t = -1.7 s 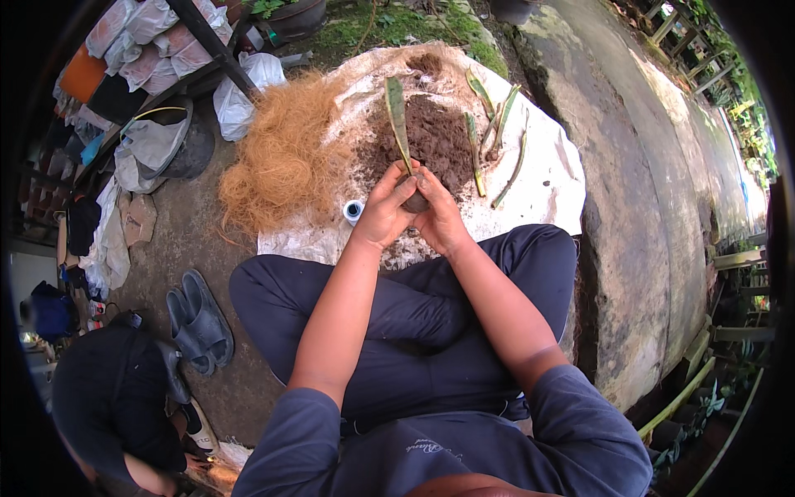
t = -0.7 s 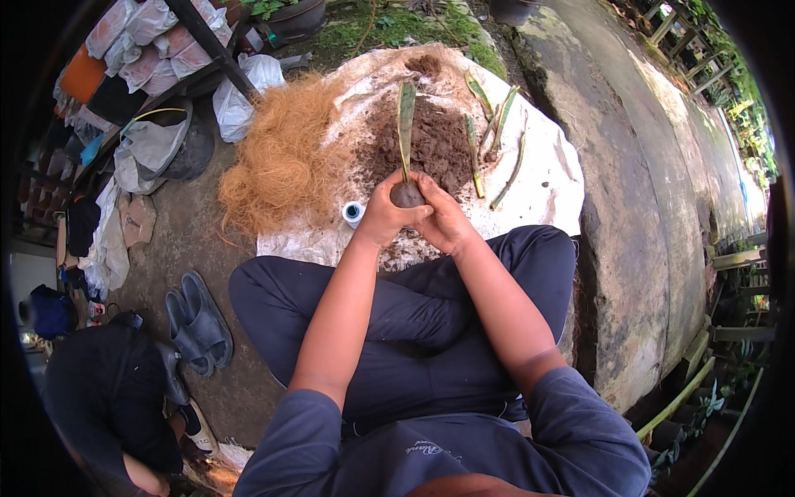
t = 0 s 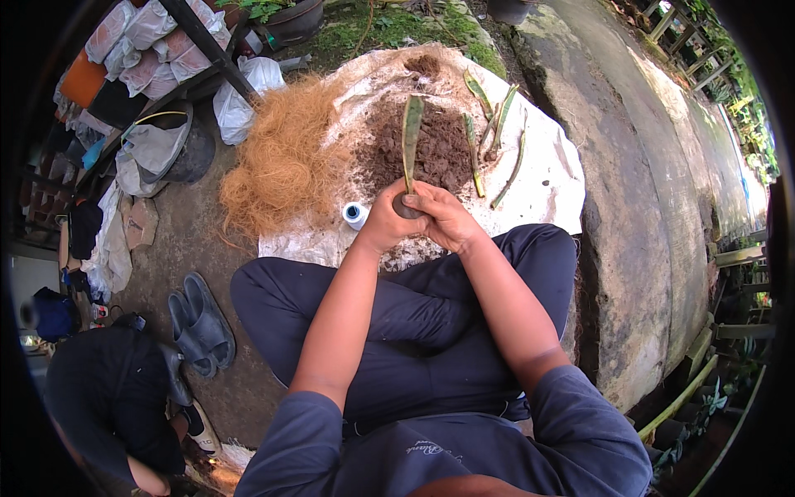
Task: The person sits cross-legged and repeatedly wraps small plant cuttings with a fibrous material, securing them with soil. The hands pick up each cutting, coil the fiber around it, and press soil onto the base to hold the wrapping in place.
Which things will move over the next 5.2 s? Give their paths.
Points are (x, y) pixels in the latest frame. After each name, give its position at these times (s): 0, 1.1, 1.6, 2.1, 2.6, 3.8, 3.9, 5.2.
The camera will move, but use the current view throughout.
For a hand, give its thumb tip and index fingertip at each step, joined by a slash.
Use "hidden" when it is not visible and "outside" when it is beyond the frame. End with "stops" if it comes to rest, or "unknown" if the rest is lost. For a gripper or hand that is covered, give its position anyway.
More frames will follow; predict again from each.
snake plant cutting with soil ball: (407, 204) (425, 197) (424, 204) (419, 190) (395, 200) (396, 186) stops
left hand: (429, 221)/(425, 194) (414, 180)/(425, 171) (414, 184)/(421, 172) (404, 173)/(416, 170) (395, 180)/(403, 179) (409, 176)/(399, 173) (408, 176)/(400, 173) (414, 181)/(413, 179)
right hand: (412, 195)/(398, 187) (436, 176)/(422, 175) (423, 187)/(414, 174) (431, 175)/(415, 172) (467, 159)/(463, 167) (461, 166)/(460, 163) (460, 166)/(459, 162) (428, 181)/(426, 175)

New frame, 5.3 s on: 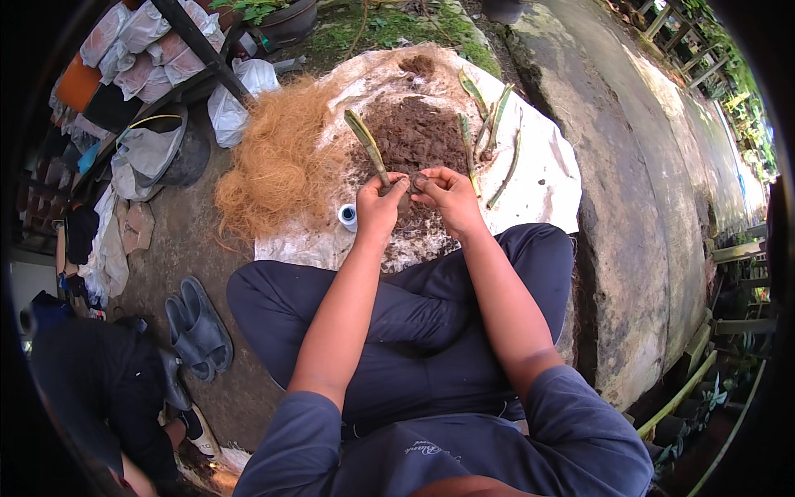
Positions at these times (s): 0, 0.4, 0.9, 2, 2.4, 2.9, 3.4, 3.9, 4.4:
snake plant cutting with soil ball: (390, 189) (386, 193) (395, 196) (405, 192) (410, 192) (410, 197) (411, 198) (405, 196) (403, 197)
left hand: (405, 180)/(405, 177) (397, 178)/(397, 175) (398, 182)/(406, 178) (420, 201)/(414, 174) (406, 186)/(413, 168) (401, 188)/(395, 163) (406, 188)/(404, 167) (393, 171)/(406, 168) (358, 175)/(408, 175)
right hand: (421, 180)/(419, 175) (453, 163)/(454, 156) (410, 189)/(409, 186) (415, 190)/(415, 183) (419, 178)/(420, 161) (419, 177)/(404, 167) (417, 184)/(407, 170) (418, 179)/(397, 165) (397, 199)/(399, 172)

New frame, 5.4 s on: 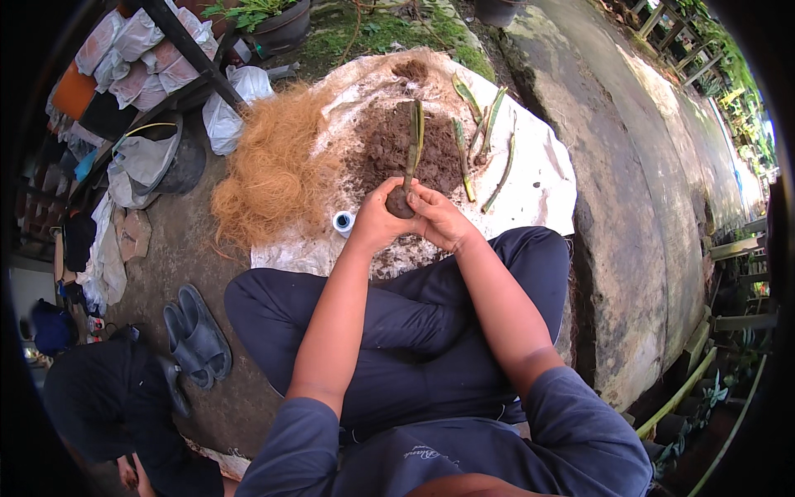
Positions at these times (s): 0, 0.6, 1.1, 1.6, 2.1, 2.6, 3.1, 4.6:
snake plant cutting with soil ball: (401, 200) (402, 202) (402, 199) (395, 195) (392, 192) (395, 195) (374, 179) (370, 181)
left hand: (423, 220)/(414, 187) (424, 219)/(411, 189) (419, 217)/(413, 186) (406, 214)/(399, 178) (405, 195)/(399, 179) (407, 192)/(405, 183) (371, 187)/(376, 158) (358, 169)/(362, 163)
right hand: (408, 195)/(395, 185) (399, 198)/(392, 188) (395, 202)/(397, 181) (420, 199)/(408, 176) (419, 198)/(417, 189) (415, 202)/(421, 194) (443, 174)/(442, 184) (416, 184)/(417, 188)

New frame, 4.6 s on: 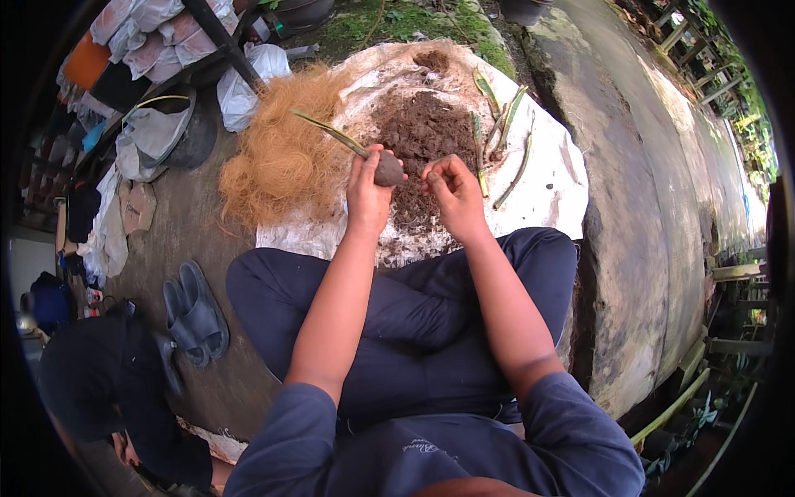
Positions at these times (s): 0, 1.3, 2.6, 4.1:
snake plant cutting with soil ball: (385, 168) (393, 170) (366, 164) (375, 186)
left hand: (374, 155)/(378, 148) (377, 154)/(393, 147) (351, 148)/(364, 144) (365, 164)/(377, 166)
right hand: (431, 174)/(432, 178) (428, 173)/(425, 164) (428, 179)/(428, 189) (402, 205)/(407, 203)

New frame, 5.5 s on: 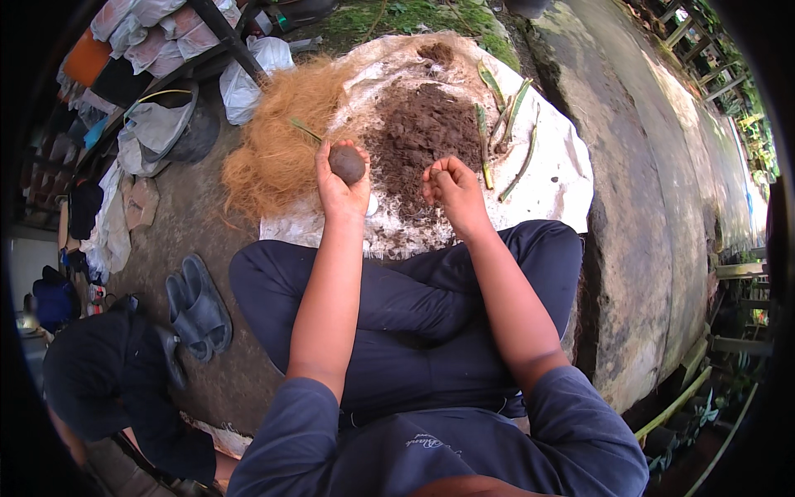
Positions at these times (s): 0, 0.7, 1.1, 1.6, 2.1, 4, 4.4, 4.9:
snake plant cutting with soil ball: (345, 163) (373, 165) (383, 173) (394, 178) (359, 164) (383, 184) (402, 183) (406, 172)
left hand: (324, 145)/(337, 143) (365, 144)/(367, 142) (376, 155)/(380, 150) (391, 159)/(394, 152) (348, 145)/(354, 144) (381, 167)/(387, 163) (402, 163)/(404, 162) (405, 161)/(408, 147)
right hand: (432, 171)/(429, 177) (411, 201)/(408, 190) (406, 185)/(407, 167) (410, 185)/(417, 180) (414, 192)/(414, 192) (450, 175)/(448, 162) (462, 175)/(465, 161) (486, 158)/(477, 147)

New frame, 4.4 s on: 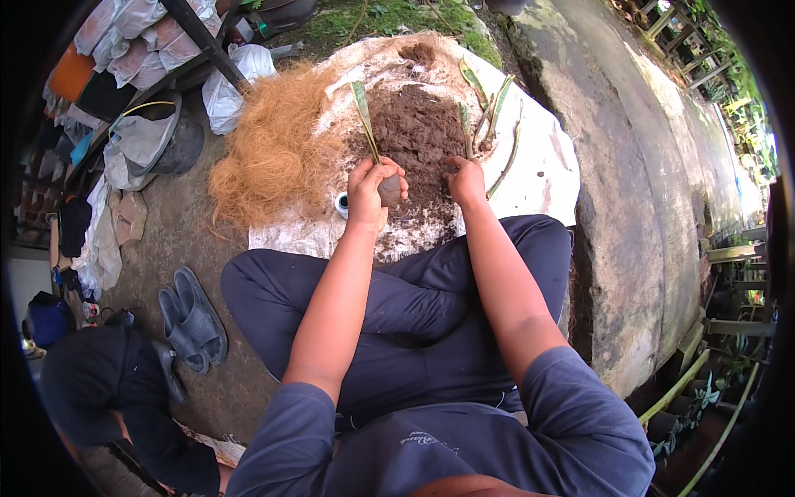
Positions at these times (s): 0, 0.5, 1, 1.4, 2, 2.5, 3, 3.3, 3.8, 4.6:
snake plant cutting with soil ball: (388, 186) (391, 175) (394, 179) (393, 180) (399, 182) (395, 180) (398, 185) (396, 186) (394, 180) (409, 181)
left hand: (387, 166)/(388, 164) (390, 163)/(392, 150) (392, 170)/(395, 158) (405, 177)/(403, 166) (422, 182)/(416, 169) (415, 182)/(407, 176) (415, 187)/(410, 181) (414, 189)/(410, 181) (412, 186)/(403, 171) (417, 186)/(418, 159)
right hand: (447, 174)/(449, 160) (471, 156)/(461, 146) (448, 162)/(451, 145) (440, 166)/(438, 149) (422, 170)/(423, 164) (422, 178)/(420, 170) (423, 181)/(420, 175) (426, 178)/(421, 172) (446, 169)/(444, 161) (434, 168)/(429, 170)

